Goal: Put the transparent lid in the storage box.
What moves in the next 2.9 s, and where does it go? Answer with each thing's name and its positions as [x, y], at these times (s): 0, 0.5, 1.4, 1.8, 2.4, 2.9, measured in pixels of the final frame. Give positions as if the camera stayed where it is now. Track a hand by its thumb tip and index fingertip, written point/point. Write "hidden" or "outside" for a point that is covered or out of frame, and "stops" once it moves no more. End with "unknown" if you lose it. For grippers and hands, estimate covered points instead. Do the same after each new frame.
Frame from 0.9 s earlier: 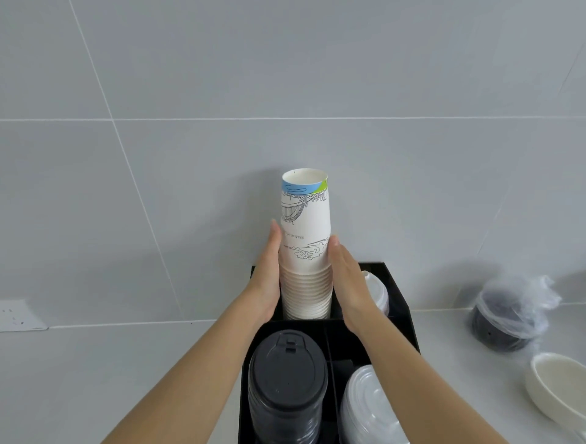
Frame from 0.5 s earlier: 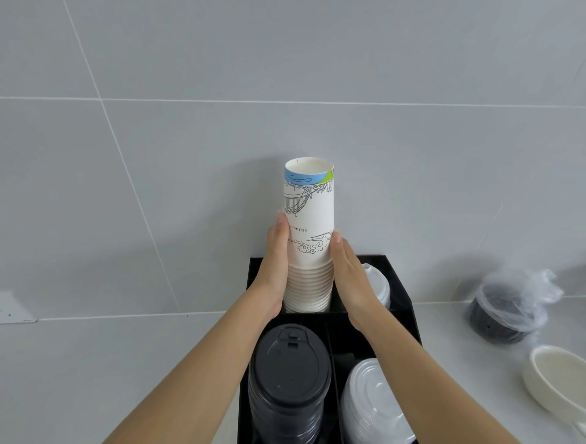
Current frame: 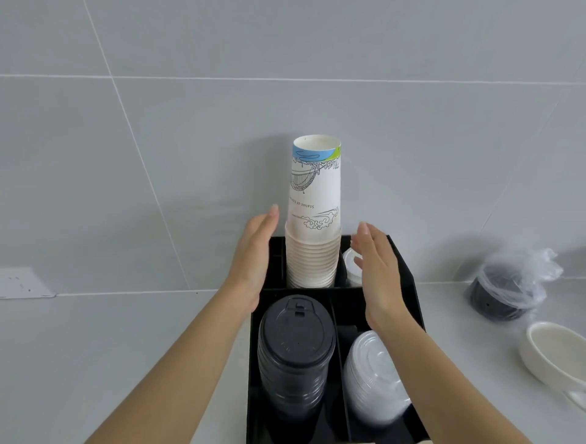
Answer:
stack of transparent plastic lids: [376, 373] [376, 373] [376, 373] [376, 373] [396, 382] [386, 374]
left hand: [274, 206]/[280, 211] [287, 311]/[292, 302] [282, 318]/[285, 306] [267, 297]/[259, 268] [384, 354]/[372, 319] [384, 384]/[374, 361]
right hand: [362, 226]/[356, 221] [321, 313]/[301, 307] [312, 318]/[300, 311] [378, 311]/[371, 287] [401, 366]/[406, 337] [402, 375]/[396, 342]

